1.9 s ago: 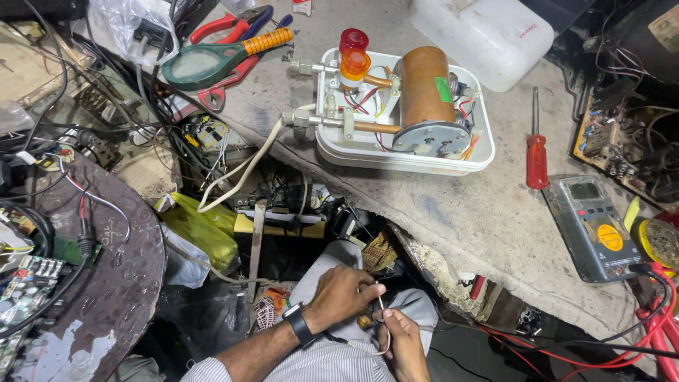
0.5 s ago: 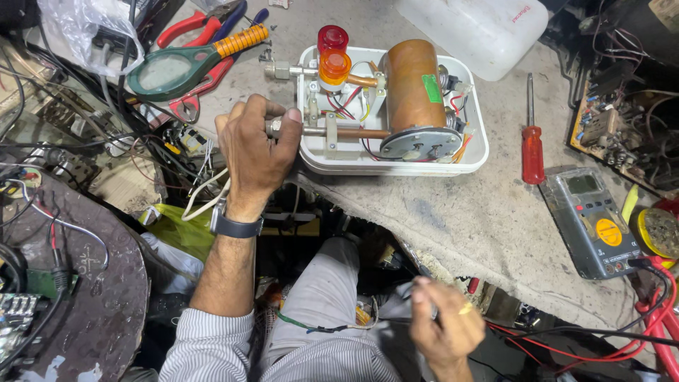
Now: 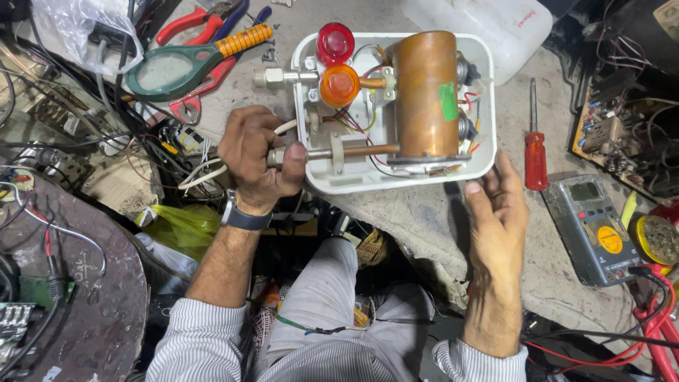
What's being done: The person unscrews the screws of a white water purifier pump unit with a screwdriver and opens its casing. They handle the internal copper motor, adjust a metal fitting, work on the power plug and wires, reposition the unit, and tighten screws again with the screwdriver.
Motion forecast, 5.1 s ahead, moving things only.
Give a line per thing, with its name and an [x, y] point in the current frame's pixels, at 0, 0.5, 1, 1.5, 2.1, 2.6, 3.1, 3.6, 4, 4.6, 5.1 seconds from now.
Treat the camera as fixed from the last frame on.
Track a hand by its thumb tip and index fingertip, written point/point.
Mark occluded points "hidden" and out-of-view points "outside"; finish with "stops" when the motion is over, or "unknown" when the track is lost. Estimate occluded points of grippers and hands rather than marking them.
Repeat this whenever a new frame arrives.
white pump unit with copper cylinder: [393, 109] [391, 130] [362, 147] [349, 127] [356, 137] [374, 138] [381, 145] [388, 146] [395, 156] [399, 153] [402, 155]
left hand: [301, 142]/[275, 141] [297, 132]/[273, 133] [296, 76]/[255, 68] [346, 32]/[302, 24] [339, 79]/[335, 41] [342, 86]/[352, 44] [336, 102]/[360, 90] [344, 101]/[364, 99] [348, 106]/[367, 109] [353, 104]/[372, 107] [354, 104]/[373, 107]
right hand: [473, 187]/[494, 154] [493, 195]/[488, 186] [438, 239]/[455, 234] [483, 211]/[499, 194] [454, 217]/[461, 201] [442, 208]/[456, 197] [450, 212]/[460, 205] [453, 215]/[466, 193] [453, 220]/[471, 209] [456, 222]/[469, 202] [457, 219]/[471, 203]

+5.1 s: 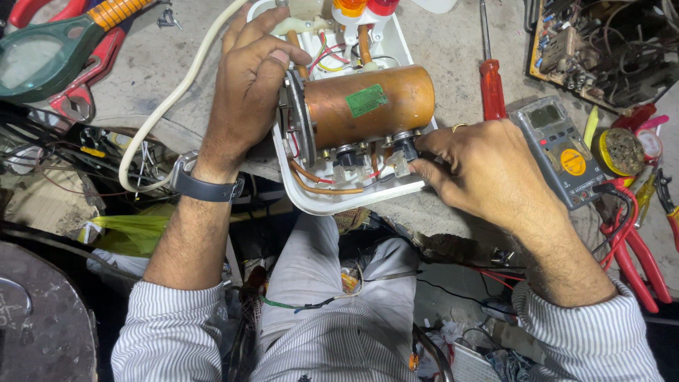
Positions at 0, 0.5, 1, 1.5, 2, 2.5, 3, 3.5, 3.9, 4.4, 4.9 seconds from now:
white pump unit with copper cylinder: [355, 109] [356, 106] [357, 110] [356, 111] [361, 114] [362, 109] [358, 101] [360, 88] [361, 68] [353, 65] [323, 106]
left hand: [278, 59]/[303, 60] [277, 57]/[302, 55] [278, 60]/[301, 53] [283, 65]/[291, 64] [283, 72]/[286, 67] [280, 67]/[283, 52] [275, 62]/[283, 60] [310, 118]/[309, 102] [260, 121]/[248, 82] [250, 140]/[225, 120] [307, 196]/[282, 191]
right hand: [415, 169]/[427, 149] [413, 168]/[426, 147] [419, 170]/[435, 156] [424, 170]/[422, 169] [433, 174]/[436, 169] [441, 167]/[460, 153] [310, 233]/[352, 199] [405, 179]/[437, 150] [419, 156]/[476, 119] [412, 127]/[483, 85] [424, 94]/[445, 80]

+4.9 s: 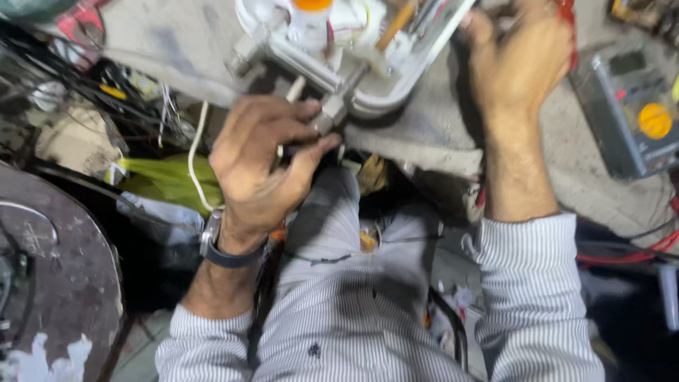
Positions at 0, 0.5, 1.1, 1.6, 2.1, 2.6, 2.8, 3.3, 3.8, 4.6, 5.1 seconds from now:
white pump unit with copper cylinder: [355, 37] outside stops
white power cord with grey plug: [195, 154] [246, 194] [252, 222] [277, 271] [246, 207] [373, 196] [371, 127] outside [458, 22] [557, 167] [557, 167]
test lead wire with black ends: [350, 256] [350, 256] [348, 256] [351, 256] [351, 256] [351, 256] [351, 256] [351, 256] [351, 256] [391, 247] [382, 250]
left hand: [333, 141]/[304, 132] [186, 159]/[192, 170] [224, 91]/[236, 110] [238, 256]/[260, 254] [352, 280]/[349, 269] [142, 168]/[149, 175] [38, 99]/[19, 86] outside outside [384, 240]/[377, 233] [383, 273]/[370, 269]
right hand: [476, 30]/[505, 12] [432, 221]/[435, 216] [364, 245]/[365, 232] [389, 198]/[373, 207] [309, 259]/[311, 243] [669, 32]/[619, 40] outside/[662, 90] [610, 143]/[591, 155] [589, 124]/[554, 119] [444, 254]/[431, 254] [388, 241]/[382, 253]

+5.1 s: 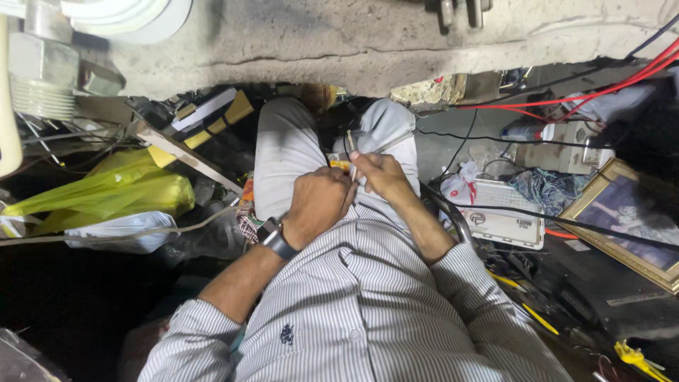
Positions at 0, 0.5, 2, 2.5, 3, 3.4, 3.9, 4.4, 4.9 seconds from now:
white power cord with grey plug: [462, 11] [462, 11] [462, 11] [462, 11] [462, 11] outside outside outside outside
test lead wire with black ends: [352, 164] [336, 186] [441, 82] [443, 75] [442, 69] [436, 78] [429, 84] [429, 83] [434, 87]
left hand: [356, 191]/[342, 192] [340, 157]/[343, 154] [429, 51]/[417, 66] [431, 47]/[420, 64] [428, 44]/[405, 62] [417, 67]/[402, 55] [406, 56]/[397, 47] [407, 48]/[395, 41] [414, 67]/[398, 61]
right hand: [354, 154]/[354, 168] [335, 183]/[330, 176] [491, 64]/[509, 53] [489, 50]/[504, 41] [484, 43]/[502, 21] [475, 61]/[502, 31] [477, 61]/[498, 35] [480, 58]/[501, 31] [488, 59]/[504, 36]

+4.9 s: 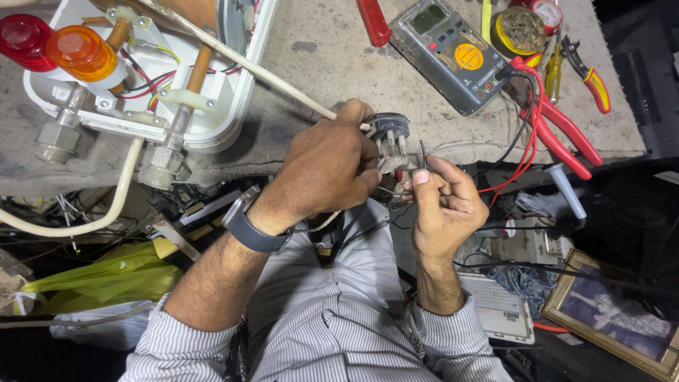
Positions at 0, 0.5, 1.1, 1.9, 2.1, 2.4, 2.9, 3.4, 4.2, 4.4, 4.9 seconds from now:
white power cord with grey plug: [387, 126] [385, 124] [387, 125] [388, 124] [388, 124] [389, 124] [389, 124] [389, 125] [384, 133] [385, 135] [338, 78]
test lead wire with black ends: [390, 191] [389, 191] [388, 186] [391, 187] [394, 188] [397, 195] [397, 191] [400, 189] [398, 192] [393, 193] [370, 132]
left hand: [373, 178]/[363, 175] [369, 172]/[361, 170] [372, 168]/[360, 167] [373, 167]/[362, 166] [373, 168]/[362, 166] [371, 170]/[362, 169] [374, 169]/[364, 167] [375, 170]/[362, 167] [378, 171]/[365, 173] [374, 177]/[364, 177] [340, 96]/[331, 96]
right hand: [423, 174]/[431, 160] [417, 174]/[427, 157] [411, 174]/[416, 161] [413, 157]/[417, 155] [422, 156]/[426, 156] [426, 167]/[431, 168] [425, 162]/[428, 163] [429, 160]/[436, 159] [440, 205]/[438, 196] [422, 191]/[427, 180] [393, 137]/[418, 125]

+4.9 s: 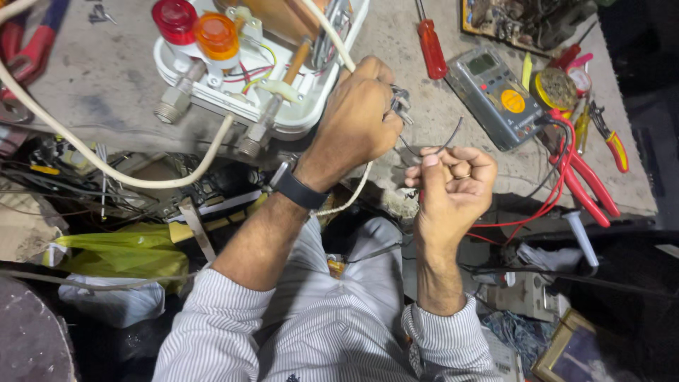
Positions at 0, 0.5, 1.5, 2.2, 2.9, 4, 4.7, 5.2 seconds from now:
white power cord with grey plug: [398, 102] [395, 101] [378, 106] [349, 131] stops
test lead wire with black ends: [415, 153] [396, 168] [378, 149] [317, 193] [312, 192] [310, 185] [308, 188] [374, 172]
left hand: [394, 118]/[386, 116] [374, 158]/[368, 148] [357, 165]/[365, 163] [281, 180]/[294, 181] [268, 180]/[281, 182] [269, 178]/[282, 179] [272, 181]/[284, 184] [353, 164]/[359, 176]
right hand: [435, 160]/[459, 154] [433, 169]/[452, 161] [408, 128]/[415, 129] [361, 193]/[364, 184] [361, 185]/[354, 181] [358, 169]/[361, 165] [360, 170]/[358, 169] [400, 142]/[403, 129]

